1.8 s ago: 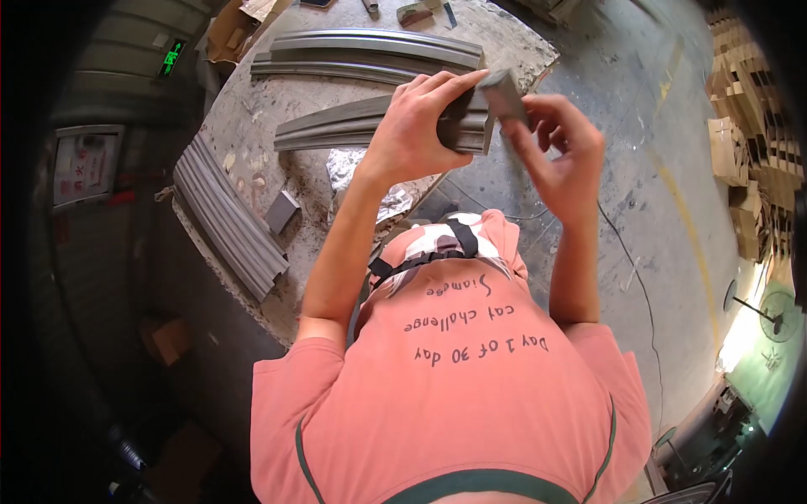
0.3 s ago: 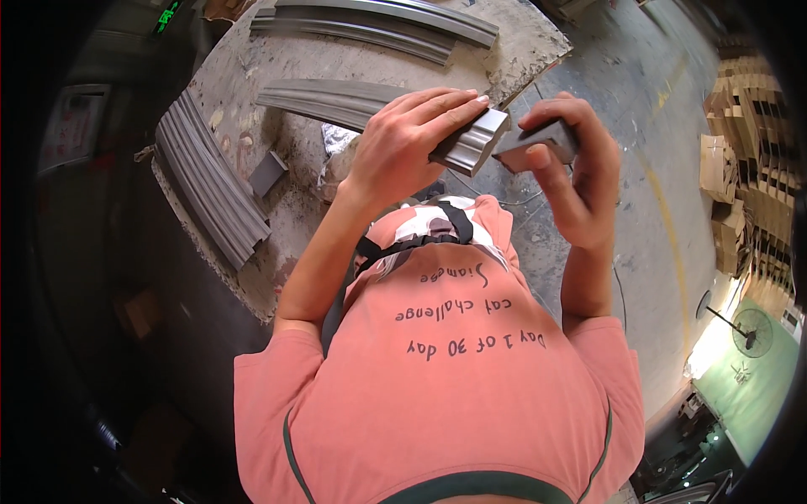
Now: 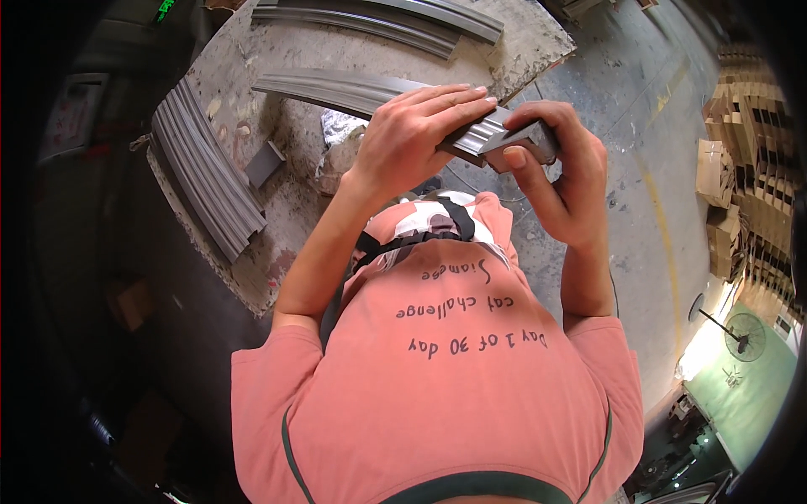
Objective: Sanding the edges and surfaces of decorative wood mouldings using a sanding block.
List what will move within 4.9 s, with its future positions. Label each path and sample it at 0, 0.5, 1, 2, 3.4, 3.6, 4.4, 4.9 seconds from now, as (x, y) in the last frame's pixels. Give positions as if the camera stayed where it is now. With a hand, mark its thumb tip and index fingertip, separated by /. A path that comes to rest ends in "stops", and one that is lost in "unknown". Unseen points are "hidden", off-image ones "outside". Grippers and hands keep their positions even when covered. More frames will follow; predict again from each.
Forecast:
grey sanding block: (522, 146) (528, 126) (532, 116) (530, 93) (522, 118) (525, 121) (526, 126) (531, 124)
left hand: (457, 137)/(489, 103) (456, 134)/(491, 104) (456, 134)/(487, 107) (449, 132)/(449, 92) (443, 136)/(451, 99) stops
right hand: (498, 150)/(512, 120) (509, 117)/(524, 102) (521, 109)/(529, 95) (532, 78)/(533, 71) (499, 127)/(497, 113) (500, 124)/(502, 109) (499, 128)/(502, 113) (506, 132)/(506, 116)

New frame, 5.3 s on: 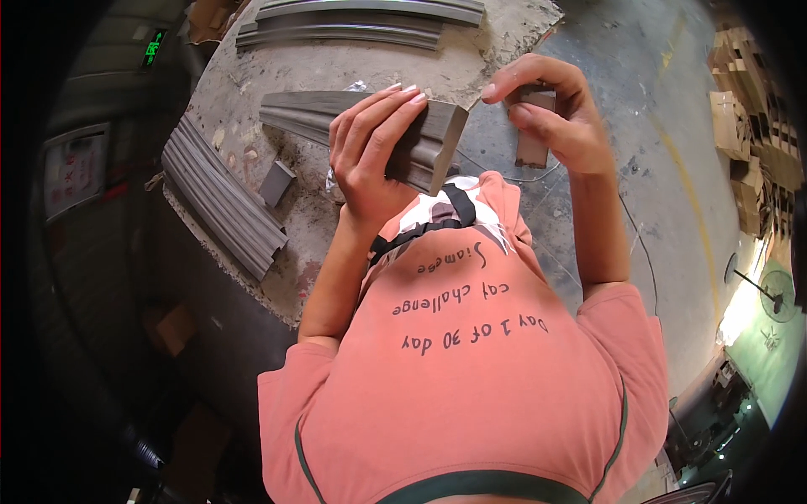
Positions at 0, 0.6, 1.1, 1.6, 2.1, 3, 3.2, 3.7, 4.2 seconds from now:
curved grey wood moulding: (330, 118) (330, 120) (329, 121) (320, 116) (300, 100) (316, 79) (308, 71) (297, 72) (297, 77)
grey sanding block: (535, 129) (547, 132) (515, 92) (499, 98) (495, 66) (429, 99) (422, 142) (450, 84) (411, 46)
right hand: (508, 108)/(495, 93) (533, 120)/(515, 112) (511, 62)/(512, 63) (494, 68)/(498, 72) (499, 45)/(500, 41) (419, 81)/(430, 74) (410, 126)/(421, 113) (444, 80)/(463, 56) (404, 30)/(412, 25)

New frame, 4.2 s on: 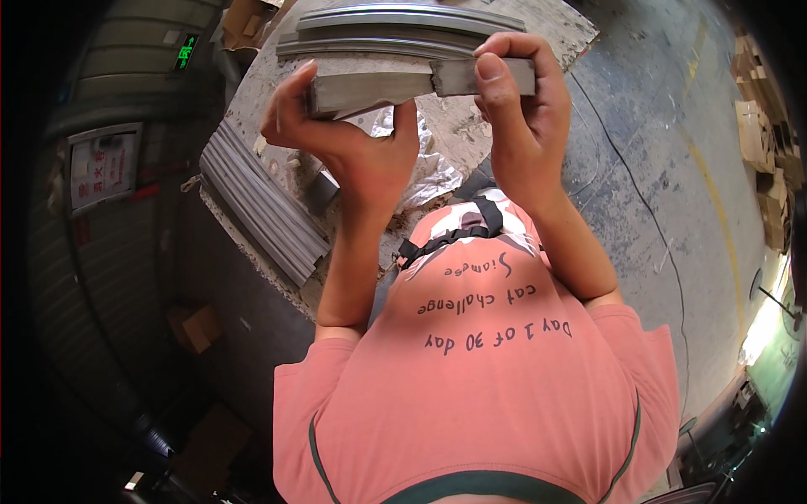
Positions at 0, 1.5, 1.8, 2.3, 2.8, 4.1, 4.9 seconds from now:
curved grey wood moulding: (363, 96) (316, 108) (313, 107) (315, 103) (342, 142) (271, 250) (256, 266)
grey sanding block: (482, 77) (465, 104) (493, 103) (529, 109) (545, 94) (261, 266) (243, 223)
left hand: (397, 96)/(297, 67) (433, 80)/(383, 26) (440, 75)/(394, 21) (441, 81)/(398, 22) (440, 183)/(422, 123) (297, 263)/(252, 254) (280, 280)/(243, 295)
right hand: (478, 62)/(480, 55) (464, 114)/(456, 75) (484, 114)/(481, 68) (500, 116)/(529, 73) (556, 81)/(540, 67) (258, 281)/(240, 246) (237, 231)/(240, 210)

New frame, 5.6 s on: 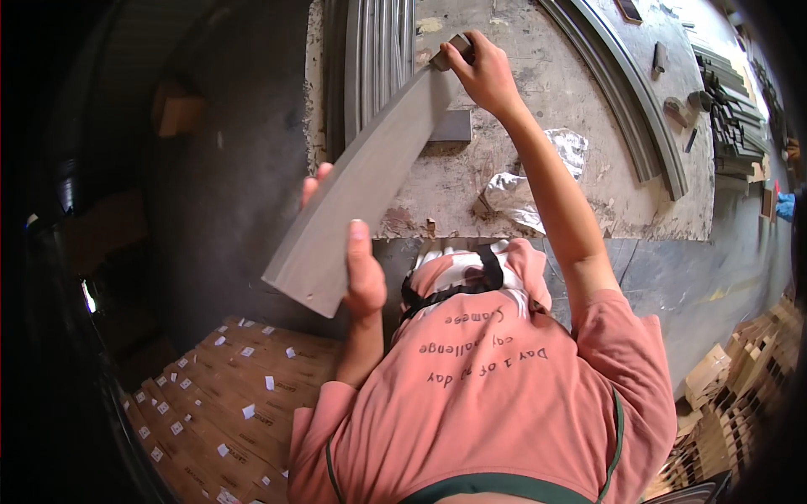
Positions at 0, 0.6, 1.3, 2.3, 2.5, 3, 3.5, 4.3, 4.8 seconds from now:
curved grey wood moulding: (376, 164) (371, 145) (360, 142) (357, 154) (351, 157) (331, 193) (334, 205) (337, 205) (371, 199)
grey sanding block: (451, 52) (475, 39) (491, 85) (450, 99) (443, 108) (389, 181) (359, 241) (443, 296) (435, 220)
left hand: (352, 226)/(308, 178) (284, 247)/(245, 222) (272, 236)/(252, 212) (284, 236)/(271, 212) (316, 237)/(259, 213) (346, 220)/(291, 200) (327, 222)/(301, 213) (327, 226)/(305, 211) (392, 253)/(331, 214)
right hand: (443, 47)/(459, 47) (468, 35)/(482, 37) (491, 81)/(498, 76) (452, 98)/(455, 91) (443, 107)/(448, 99) (385, 183)/(396, 170) (355, 243)/(366, 230) (458, 309)/(448, 285) (448, 230)/(437, 209)

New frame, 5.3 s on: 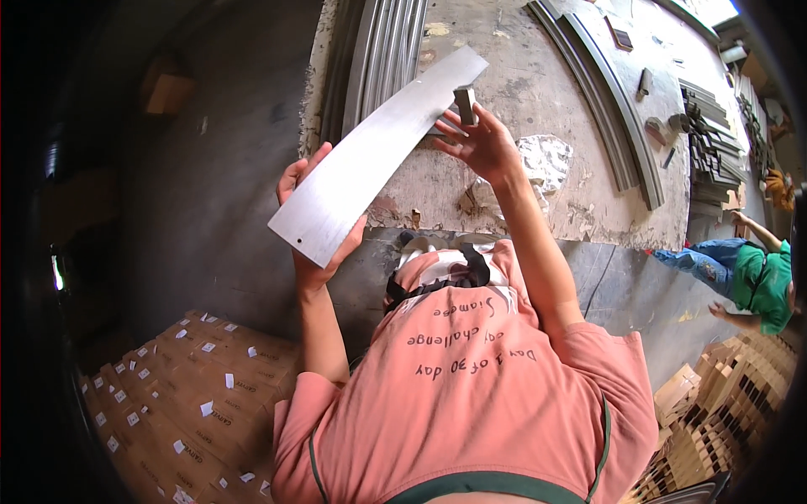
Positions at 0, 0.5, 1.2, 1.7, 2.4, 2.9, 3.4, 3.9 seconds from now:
curved grey wood moulding: (385, 139) (403, 147) (384, 143) (383, 148) (401, 122) (418, 88) (445, 80) (461, 76)
grey sanding block: (465, 105) (467, 97) (456, 74) (447, 72) (481, 108) (523, 180) (523, 187) (527, 190)
left hand: (364, 218)/(308, 163) (387, 231)/(342, 175) (367, 222)/(326, 170) (372, 224)/(330, 175) (361, 210)/(324, 163) (344, 169)/(323, 103) (352, 152)/(334, 84) (370, 141)/(359, 67)
right hand: (477, 105)/(457, 106) (485, 98)/(467, 96) (466, 71)/(452, 73) (451, 72)/(450, 74) (494, 106)/(481, 114) (529, 179)/(527, 179) (523, 191)/(522, 191) (529, 193)/(526, 194)

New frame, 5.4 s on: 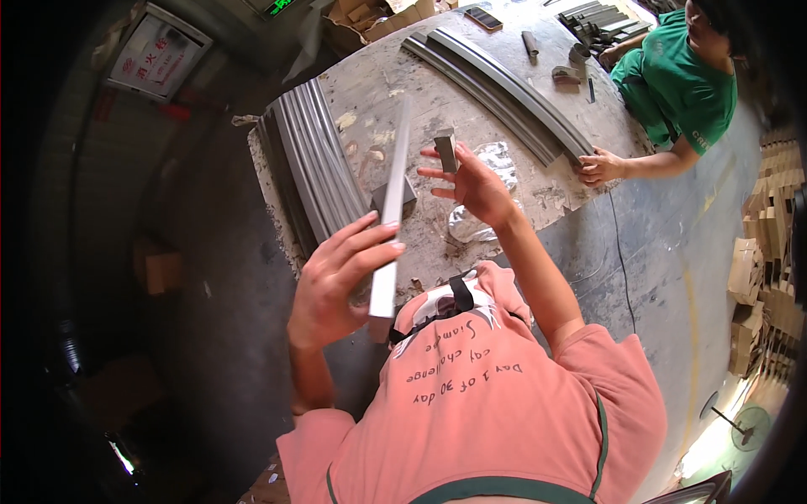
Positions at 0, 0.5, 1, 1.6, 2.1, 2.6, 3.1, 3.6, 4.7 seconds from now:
curved grey wood moulding: (393, 202) (391, 222) (409, 209) (420, 212) (421, 217) (431, 210) (401, 202) (404, 178) (468, 199)
grey sanding block: (446, 150) (405, 159) (433, 155) (446, 168) (445, 170) (455, 162) (443, 153) (483, 140) (531, 255)
left hand: (387, 285)/(398, 247) (371, 300)/(392, 267) (367, 238)/(369, 196) (415, 184)/(431, 186) (426, 183)/(422, 175) (399, 207)/(389, 198) (414, 202)/(410, 190) (393, 280)/(354, 219) (469, 234)/(449, 179)
right hand: (459, 147)/(438, 143) (417, 159)/(406, 150) (443, 151)/(431, 149) (457, 163)/(442, 161) (455, 163)/(440, 160) (466, 157)/(449, 155) (455, 146)/(434, 145) (495, 139)/(467, 133) (546, 250)/(526, 234)

